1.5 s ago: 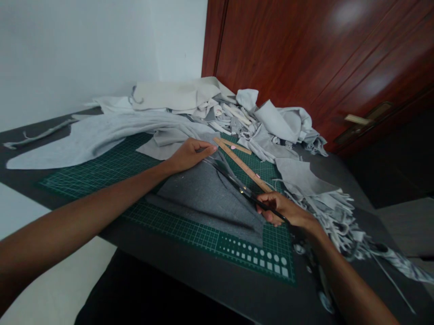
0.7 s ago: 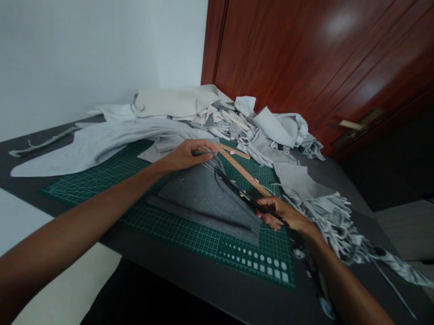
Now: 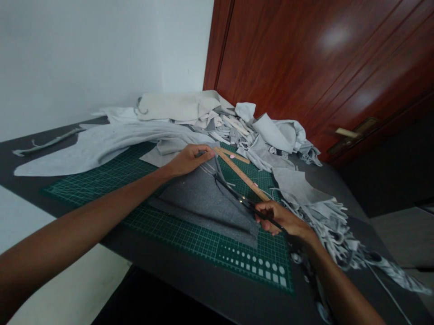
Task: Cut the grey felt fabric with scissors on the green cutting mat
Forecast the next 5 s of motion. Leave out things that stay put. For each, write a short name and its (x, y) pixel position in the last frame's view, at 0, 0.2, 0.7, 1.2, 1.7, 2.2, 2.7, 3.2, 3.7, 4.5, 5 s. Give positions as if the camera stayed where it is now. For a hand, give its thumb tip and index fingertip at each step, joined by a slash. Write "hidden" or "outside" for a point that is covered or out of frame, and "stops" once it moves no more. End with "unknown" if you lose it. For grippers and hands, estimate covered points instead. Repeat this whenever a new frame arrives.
dark grey felt fabric: (205, 200) (205, 200) (205, 202) (207, 205) (208, 207) stops
left hand: (215, 153)/(214, 161) (215, 154)/(214, 161) (219, 159)/(217, 166) (223, 163)/(221, 172) (222, 164)/(220, 170) (223, 166)/(222, 170) (223, 166)/(221, 170) (223, 167)/(222, 171) (225, 168)/(223, 172) (225, 169)/(223, 173) (221, 172)/(224, 174)
right hand: (257, 231)/(261, 223) (260, 226)/(261, 222) (259, 229)/(261, 223) (260, 231)/(261, 224) (262, 229)/(259, 224) (261, 229)/(259, 224) (258, 228)/(258, 224) (256, 227)/(260, 224) (255, 227)/(260, 225) (255, 227)/(261, 225) (257, 223)/(261, 223)

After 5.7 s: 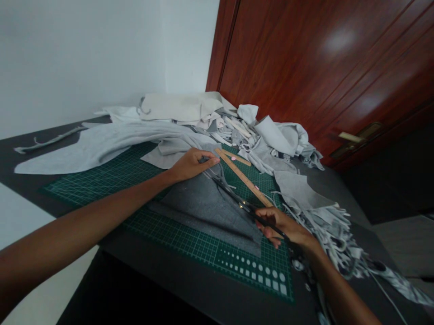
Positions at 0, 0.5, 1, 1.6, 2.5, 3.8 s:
left hand: (219, 161)/(217, 166) (218, 158)/(215, 165) (217, 158)/(203, 169) (220, 160)/(207, 172) (224, 164)/(214, 178) (225, 166)/(211, 181)
right hand: (261, 236)/(262, 229) (263, 239)/(261, 230) (264, 236)/(260, 228) (255, 236)/(264, 225) (248, 241)/(261, 224) (254, 235)/(258, 229)

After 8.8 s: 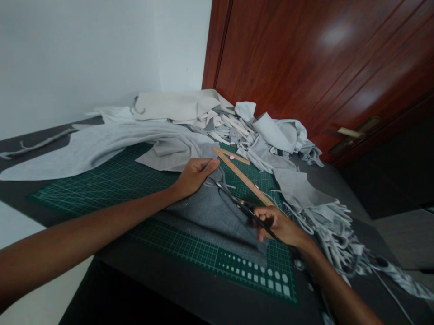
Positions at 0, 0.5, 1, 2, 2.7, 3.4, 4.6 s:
left hand: (221, 162)/(207, 178) (221, 162)/(207, 179) (222, 162)/(208, 178) (222, 159)/(206, 175) (220, 160)/(219, 169) (223, 168)/(224, 180) (225, 170)/(225, 181)
right hand: (252, 232)/(261, 229) (251, 233)/(259, 229) (250, 232)/(261, 230) (253, 243)/(263, 231) (253, 238)/(262, 229) stops

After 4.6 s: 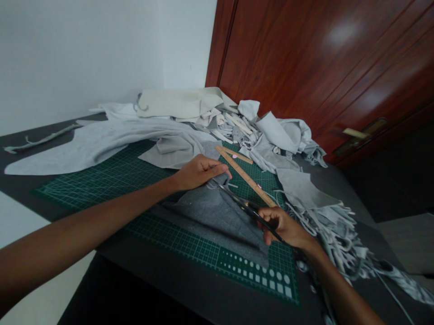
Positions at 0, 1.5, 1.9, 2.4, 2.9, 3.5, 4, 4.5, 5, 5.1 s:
right hand: (256, 236)/(266, 232) (259, 238)/(265, 231) (257, 237)/(265, 231) (257, 237)/(265, 232) (256, 236)/(266, 232) (256, 234)/(264, 232) (256, 234)/(264, 230) (258, 231)/(264, 231) stops

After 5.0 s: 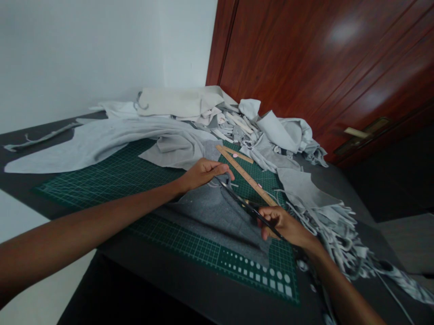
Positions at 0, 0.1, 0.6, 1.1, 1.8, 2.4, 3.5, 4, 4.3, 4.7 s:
black scissors: (246, 204) (247, 204) (248, 206) (248, 206) (247, 206) (246, 208) (242, 208) (241, 212) (239, 213) (238, 211)
dark grey felt fabric: (215, 213) (215, 213) (215, 212) (214, 211) (213, 213) (213, 214) (211, 215) (214, 219) (215, 225) (217, 226)
left hand: (231, 168)/(231, 181) (232, 168)/(232, 182) (227, 163)/(229, 176) (223, 165)/(226, 180) (226, 166)/(230, 183) (229, 167)/(229, 192) (233, 167)/(218, 183) (239, 178)/(221, 189) (242, 182)/(219, 195) (240, 182)/(217, 194)
right hand: (258, 228)/(264, 230) (259, 227)/(264, 229) (262, 240)/(270, 231) (262, 240)/(271, 231) (263, 242)/(269, 231) (264, 244)/(270, 232) (265, 252)/(266, 234) (265, 256)/(267, 236) stops

